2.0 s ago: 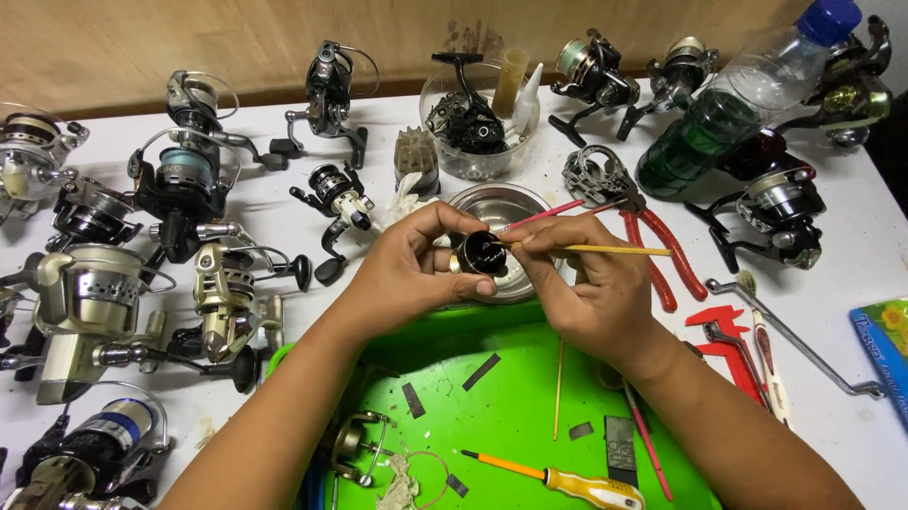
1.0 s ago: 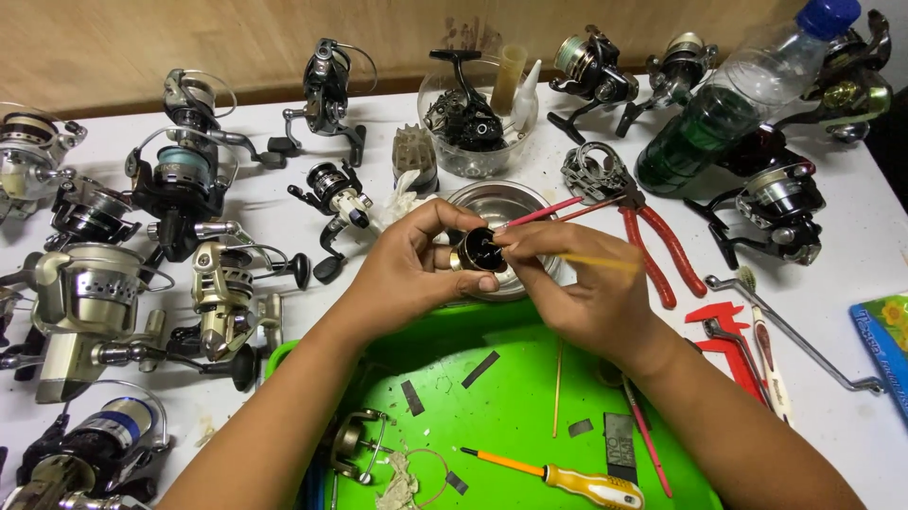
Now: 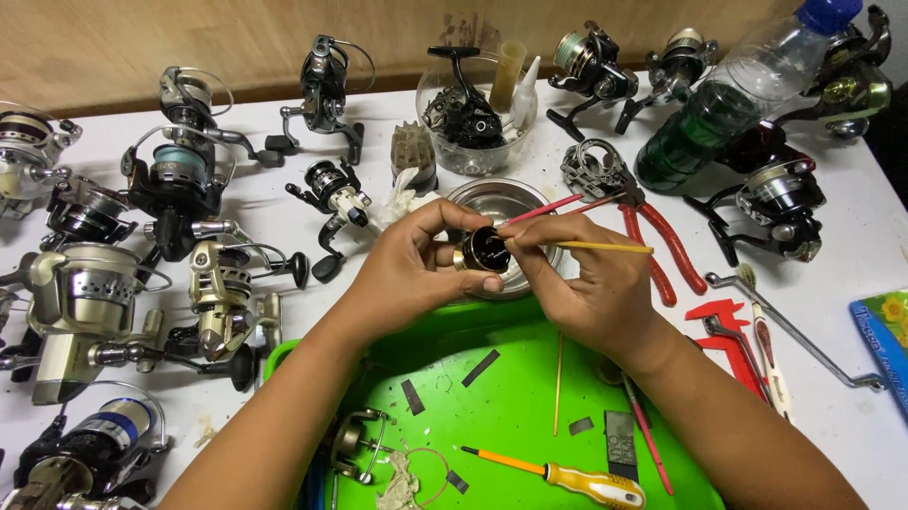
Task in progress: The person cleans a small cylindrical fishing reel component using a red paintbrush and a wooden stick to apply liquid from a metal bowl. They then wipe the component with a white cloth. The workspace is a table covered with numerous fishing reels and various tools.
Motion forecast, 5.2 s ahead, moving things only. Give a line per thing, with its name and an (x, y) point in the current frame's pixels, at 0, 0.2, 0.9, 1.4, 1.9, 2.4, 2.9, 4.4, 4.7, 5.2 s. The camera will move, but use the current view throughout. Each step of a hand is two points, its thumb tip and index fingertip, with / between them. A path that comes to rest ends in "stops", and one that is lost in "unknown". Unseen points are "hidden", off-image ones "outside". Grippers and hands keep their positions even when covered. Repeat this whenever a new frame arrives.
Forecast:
wooden stick: (579, 245) (575, 244) (560, 225) (561, 230) (567, 234) (564, 233) (565, 234) (558, 242) stops
right hand: (518, 237)/(521, 244) (516, 238)/(519, 242) (517, 234)/(510, 231) (519, 241)/(510, 237) (517, 238)/(511, 238) (518, 239)/(512, 236) (515, 241)/(509, 241) (512, 246)/(504, 246) (509, 244)/(500, 240) (511, 240)/(497, 236)

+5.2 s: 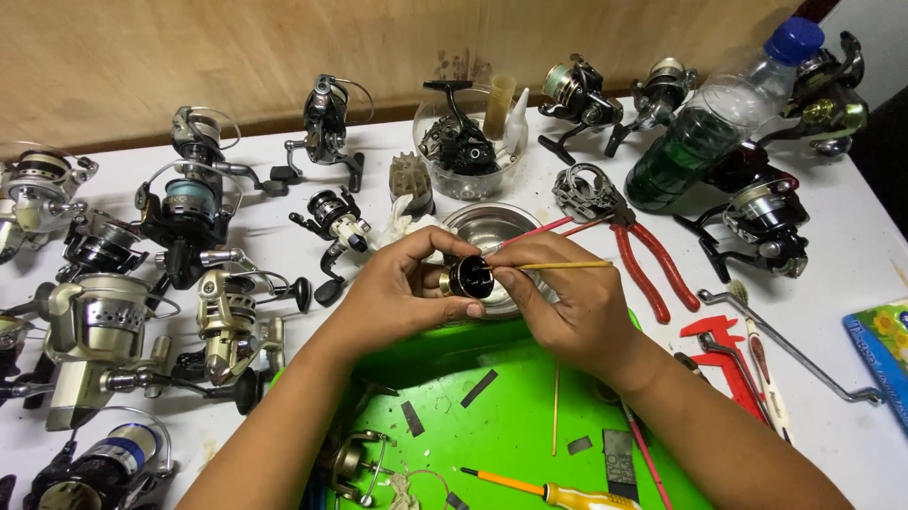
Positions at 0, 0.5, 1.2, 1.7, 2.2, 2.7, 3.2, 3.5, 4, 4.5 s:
wooden stick: (549, 266) (539, 266) (541, 263) (552, 266) (554, 272) (559, 262) (551, 247) (550, 248) (553, 246) (549, 254)
left hand: (469, 309)/(470, 256) (474, 310)/(472, 255) (476, 304)/(472, 249) (477, 297)/(475, 243) (484, 297)/(477, 242) (485, 301)/(479, 249) (492, 313)/(489, 258) (492, 312)/(489, 258) (491, 309)/(490, 253) (485, 305)/(489, 254)
right hand: (500, 265)/(487, 262) (499, 269)/(484, 263) (501, 267)/(489, 258) (508, 265)/(500, 262) (505, 263)/(499, 264) (513, 262)/(507, 260) (507, 258)/(500, 254) (511, 256)/(501, 255) (514, 255)/(504, 254) (510, 260)/(500, 261)

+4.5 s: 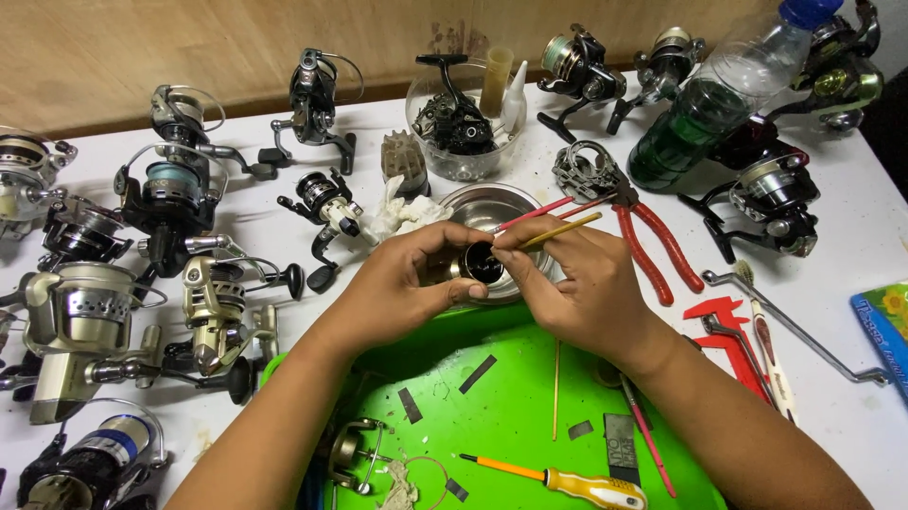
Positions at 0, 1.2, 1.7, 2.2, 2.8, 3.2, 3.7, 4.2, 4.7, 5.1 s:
wooden stick: (549, 235) (546, 244) (545, 249) (542, 255) (547, 257) (541, 261) (552, 253) (548, 250) stops
left hand: (483, 290)/(486, 237) (470, 277)/(490, 231) (463, 277)/(489, 225) (478, 290)/(490, 218) (486, 302)/(490, 221) (485, 302)/(488, 229) (486, 300)/(487, 223) (486, 303)/(478, 241) stops
right hand: (508, 242)/(497, 243) (499, 242)/(489, 240) (500, 247)/(488, 242) (500, 248)/(488, 244) (499, 257)/(486, 252) (493, 263)/(485, 260) (502, 255)/(491, 250) stops

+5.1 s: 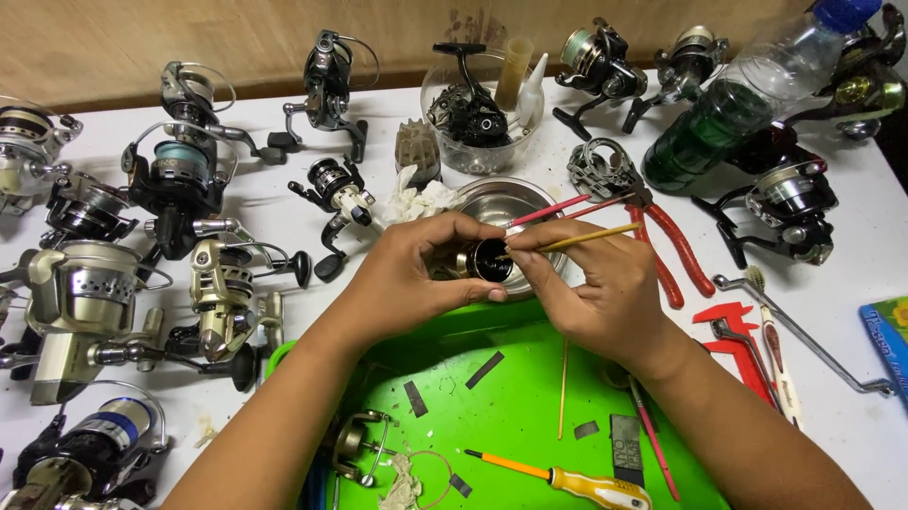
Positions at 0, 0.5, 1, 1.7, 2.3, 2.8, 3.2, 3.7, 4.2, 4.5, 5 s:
black and gold reel spool: (487, 259) (486, 259) (484, 258) (485, 258) (486, 260) (483, 252) (466, 238) (438, 204) (436, 209) stops
wooden stick: (570, 241) (564, 242) (566, 248) (569, 243) (561, 244) (617, 207) (607, 220) (463, 449) (473, 374) stops
red paintbrush: (593, 207) (593, 207) (593, 207) (593, 207) (593, 207) (593, 207) (593, 207) (593, 207) (519, 239) (503, 244) (566, 286)
left hand: (501, 297)/(498, 235) (499, 294)/(499, 235) (498, 294)/(495, 233) (497, 294)/(495, 236) (497, 295)/(495, 237) (495, 293)/(491, 224) (486, 274)/(475, 214) (453, 227)/(453, 172) (459, 237)/(454, 177) (456, 238)/(444, 172) (452, 242)/(448, 176)
right hand: (524, 248)/(511, 242) (518, 251)/(508, 249) (517, 250)/(507, 251) (524, 246)/(512, 242) (517, 247)/(504, 242) (539, 223)/(527, 218) (558, 293)/(546, 235) (516, 468)/(522, 453) (548, 235)/(541, 229) (528, 233)/(531, 238) (555, 264)/(515, 276)

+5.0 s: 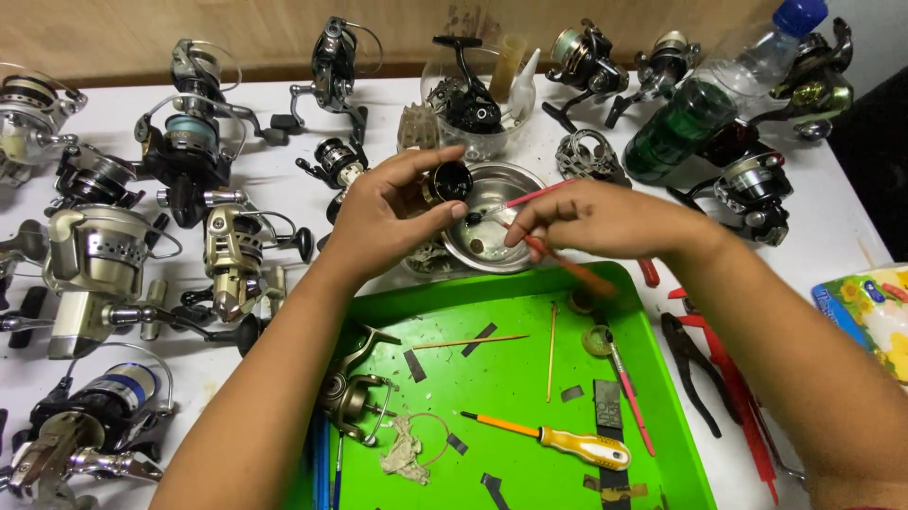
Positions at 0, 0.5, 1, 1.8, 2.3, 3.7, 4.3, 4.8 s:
black and gold reel spool: (447, 183) (451, 191) (472, 224) (472, 210) stops
red paintbrush: (556, 258) (554, 189) (584, 189) (650, 173) (590, 207) (595, 220) (585, 243) (581, 243)
left hand: (455, 213)/(452, 152) (464, 218)/(465, 158) (489, 248)/(498, 199) (482, 238)/(483, 184) (485, 242)/(484, 191) (487, 241)/(485, 191) (487, 239)/(477, 189) (488, 238)/(476, 188)
right hand: (547, 237)/(510, 249) (532, 211)/(520, 206) (557, 209)/(550, 207) (557, 189)/(556, 182) (518, 212)/(512, 209) (531, 215)/(533, 210) (518, 225)/(515, 225) (515, 227)/(512, 225)

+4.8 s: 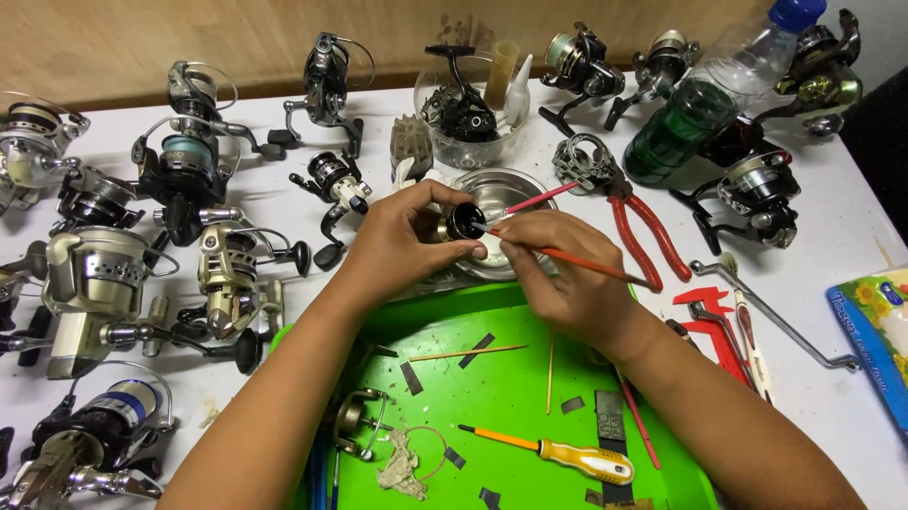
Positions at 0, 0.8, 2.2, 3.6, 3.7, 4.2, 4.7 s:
black and gold reel spool: (463, 222) (464, 226) (446, 206) (373, 163) (374, 164) (375, 161) (397, 168)
red paintbrush: (565, 256) (553, 254) (551, 193) (519, 242) stops
left hand: (480, 249)/(467, 199) (479, 254)/(468, 205) (464, 233)/(455, 180) (381, 175)/(363, 148) (383, 177)/(368, 155) (381, 172)/(367, 144) (410, 175)/(395, 154)
right hand: (502, 240)/(498, 237) (497, 239)/(496, 237) (547, 193)/(548, 170) (426, 373)/(396, 371) (407, 439)/(426, 433) (446, 267)/(450, 262) (435, 254)/(434, 246)

